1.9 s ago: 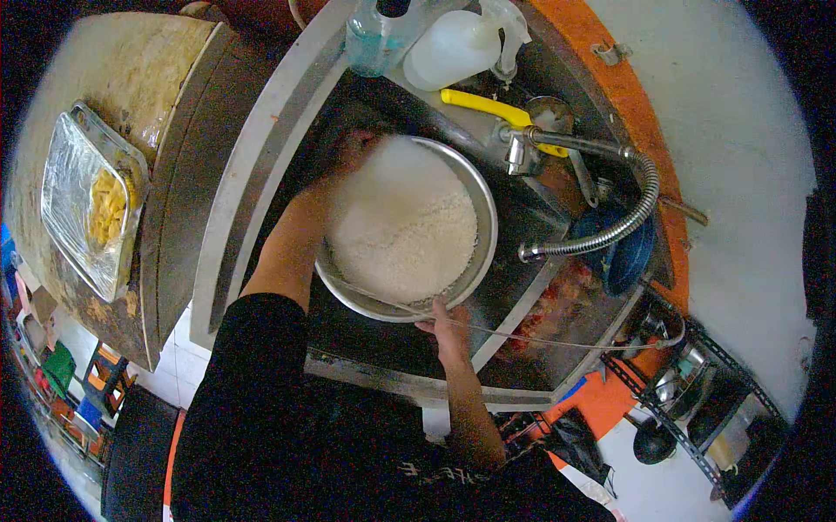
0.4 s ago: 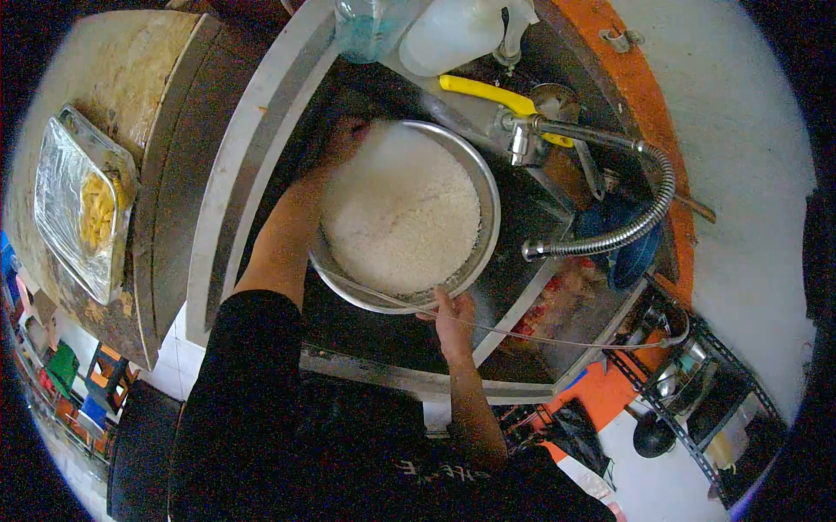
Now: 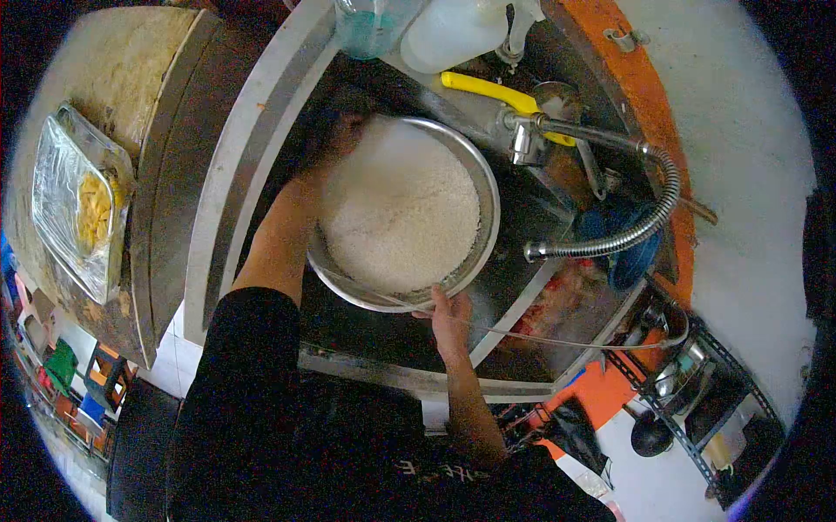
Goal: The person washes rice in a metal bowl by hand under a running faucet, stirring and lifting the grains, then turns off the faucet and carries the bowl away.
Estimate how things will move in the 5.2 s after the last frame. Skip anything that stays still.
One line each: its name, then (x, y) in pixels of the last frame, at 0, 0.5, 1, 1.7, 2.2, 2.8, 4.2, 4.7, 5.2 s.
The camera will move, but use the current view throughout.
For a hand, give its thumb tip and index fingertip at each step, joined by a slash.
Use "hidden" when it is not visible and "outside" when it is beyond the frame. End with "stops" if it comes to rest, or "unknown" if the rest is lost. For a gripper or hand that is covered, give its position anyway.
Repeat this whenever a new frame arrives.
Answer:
metal bowl of rice: (404, 214) (402, 214) (402, 214) (401, 214) (402, 214) (409, 226) (352, 213) (356, 215) (401, 222)
chrome faucet handle: (526, 153) (526, 153) (526, 153) (526, 153) (526, 153) (526, 153) (495, 164) (503, 157) (510, 151)
left hand: (370, 123)/(368, 123) (371, 121)/(369, 120) (369, 119)/(367, 118) (370, 117)/(367, 114) (370, 117)/(366, 114) (380, 152)/(371, 145) (272, 224)/(267, 217) (281, 226)/(273, 216) (334, 205)/(316, 196)
right hand: (435, 287)/(434, 283) (431, 286)/(431, 283) (427, 285)/(426, 279) (421, 285)/(422, 281) (426, 287)/(429, 279) (429, 277)/(443, 272) (502, 154)/(496, 150) (445, 242)/(449, 243) (422, 258)/(433, 245)

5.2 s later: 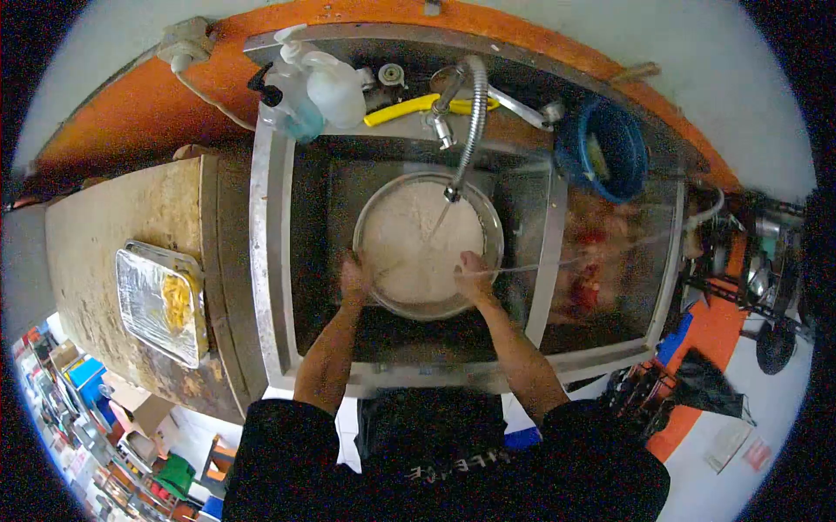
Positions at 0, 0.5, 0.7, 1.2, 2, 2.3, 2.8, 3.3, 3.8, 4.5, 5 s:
metal bowl of rice: (428, 245) (423, 245) (423, 245) (422, 243) (419, 240) (417, 240) (417, 239) (413, 235) stops
left hand: (366, 254)/(352, 253) (359, 241)/(354, 242) (359, 242)/(351, 243) (359, 242)/(358, 247) (350, 243)/(344, 241) (346, 247)/(336, 242) stops
right hand: (458, 267)/(463, 253) (402, 237)/(415, 216) (406, 279)/(414, 250) (416, 261)/(422, 240) (398, 272)/(407, 267) (390, 212)/(394, 202) (409, 272)/(414, 257) (406, 257)/(408, 244) (404, 203)/(413, 184) (388, 257)/(393, 235) (405, 254)/(410, 236)

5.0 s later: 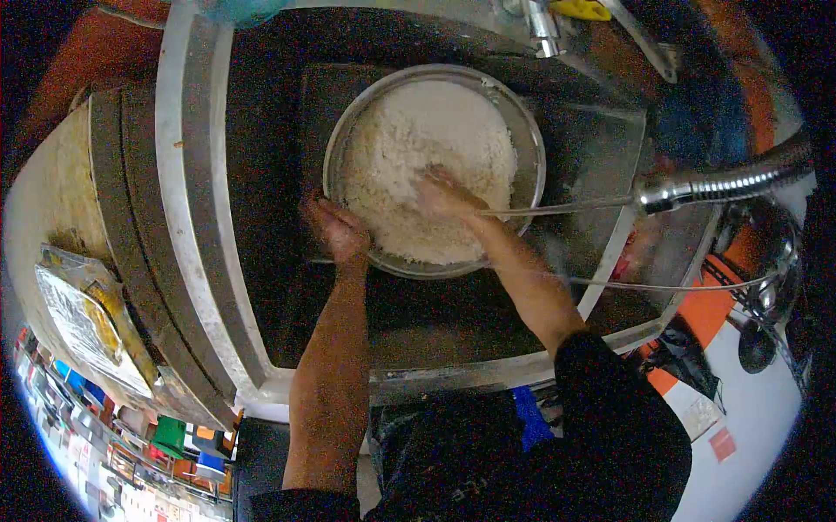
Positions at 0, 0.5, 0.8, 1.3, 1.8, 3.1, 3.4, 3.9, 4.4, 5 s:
right hand: (415, 196)/(420, 170) (447, 116)/(442, 107) (410, 221)/(417, 184) (400, 211)/(401, 187) (410, 204)/(410, 176) (442, 167)/(433, 168) (391, 139)/(415, 109) (386, 206)/(405, 183) (403, 191)/(411, 183) (365, 184)/(380, 138)

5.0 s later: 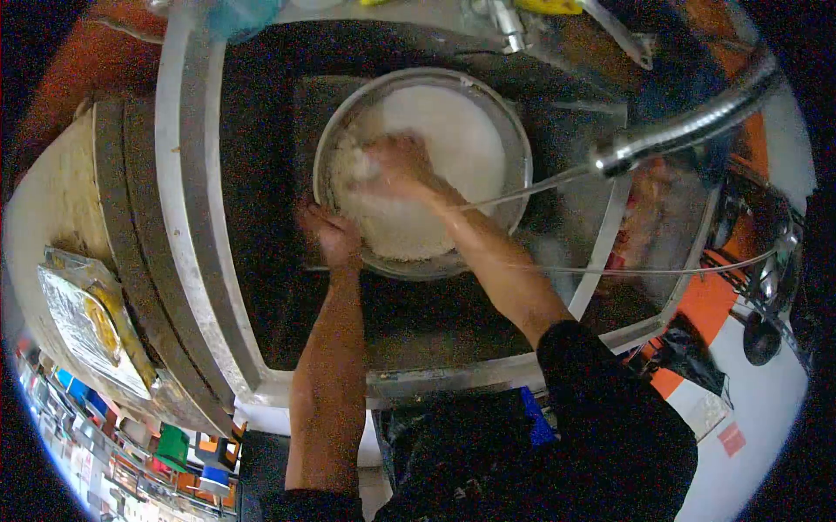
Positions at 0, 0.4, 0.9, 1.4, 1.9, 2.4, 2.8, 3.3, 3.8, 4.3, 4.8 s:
left hand: (322, 206)/(315, 203) (318, 212)/(312, 208) (322, 209)/(312, 202) (324, 208)/(309, 200) (320, 212)/(307, 204) (328, 211)/(313, 201) (319, 208)/(310, 203) (359, 198)/(317, 172) (356, 193)/(316, 167) (338, 198)/(301, 182) (337, 199)/(305, 188)
right hand: (355, 189)/(368, 145) (458, 163)/(453, 147) (418, 147)/(434, 113) (375, 170)/(389, 137) (372, 192)/(383, 177) (382, 217)/(395, 196) (380, 209)/(395, 198) (384, 218)/(397, 206) (386, 221)/(397, 206) (399, 216)/(408, 201) (415, 201)/(415, 194)

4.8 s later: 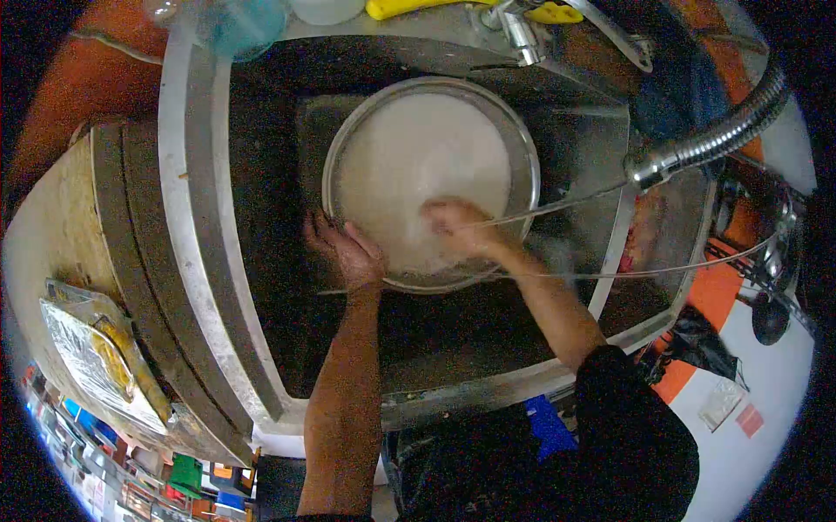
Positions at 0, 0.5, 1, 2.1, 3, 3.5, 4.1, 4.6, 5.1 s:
right hand: (427, 218)/(426, 211) (377, 160)/(396, 135) (395, 212)/(407, 204) (428, 217)/(431, 200) (416, 203)/(422, 190) (417, 212)/(418, 196) (421, 201)/(425, 187) (414, 213)/(413, 197) (427, 206)/(426, 192)

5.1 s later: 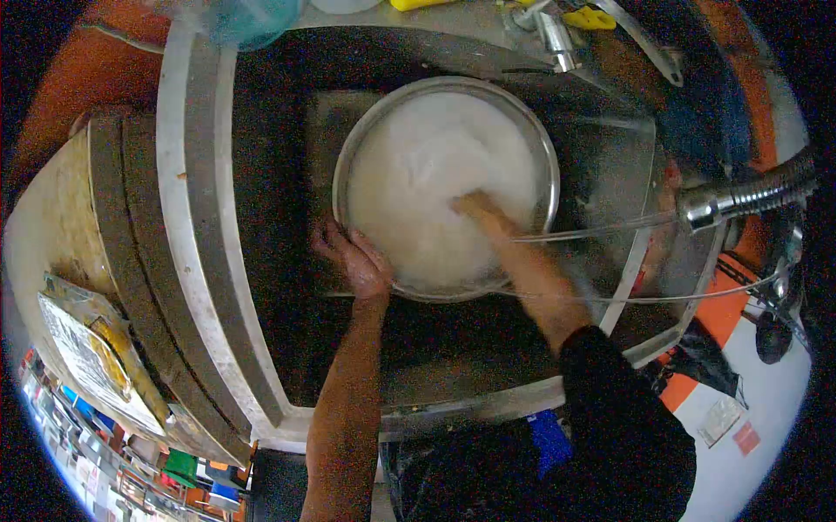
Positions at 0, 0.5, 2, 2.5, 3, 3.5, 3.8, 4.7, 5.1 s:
left hand: (356, 227)/(327, 213) (357, 233)/(331, 216) (424, 197)/(427, 184) (406, 210)/(429, 214) (419, 207)/(425, 201) (387, 151)/(359, 165) (409, 158)/(440, 161) (423, 173)/(391, 186) (422, 197)/(418, 205)
right hand: (439, 210)/(439, 195) (430, 214)/(432, 197) (477, 184)/(469, 179) (483, 191)/(471, 188) (495, 187)/(463, 187) (447, 115)/(448, 117) (465, 164)/(448, 163) (473, 176)/(451, 182) (504, 168)/(478, 166)

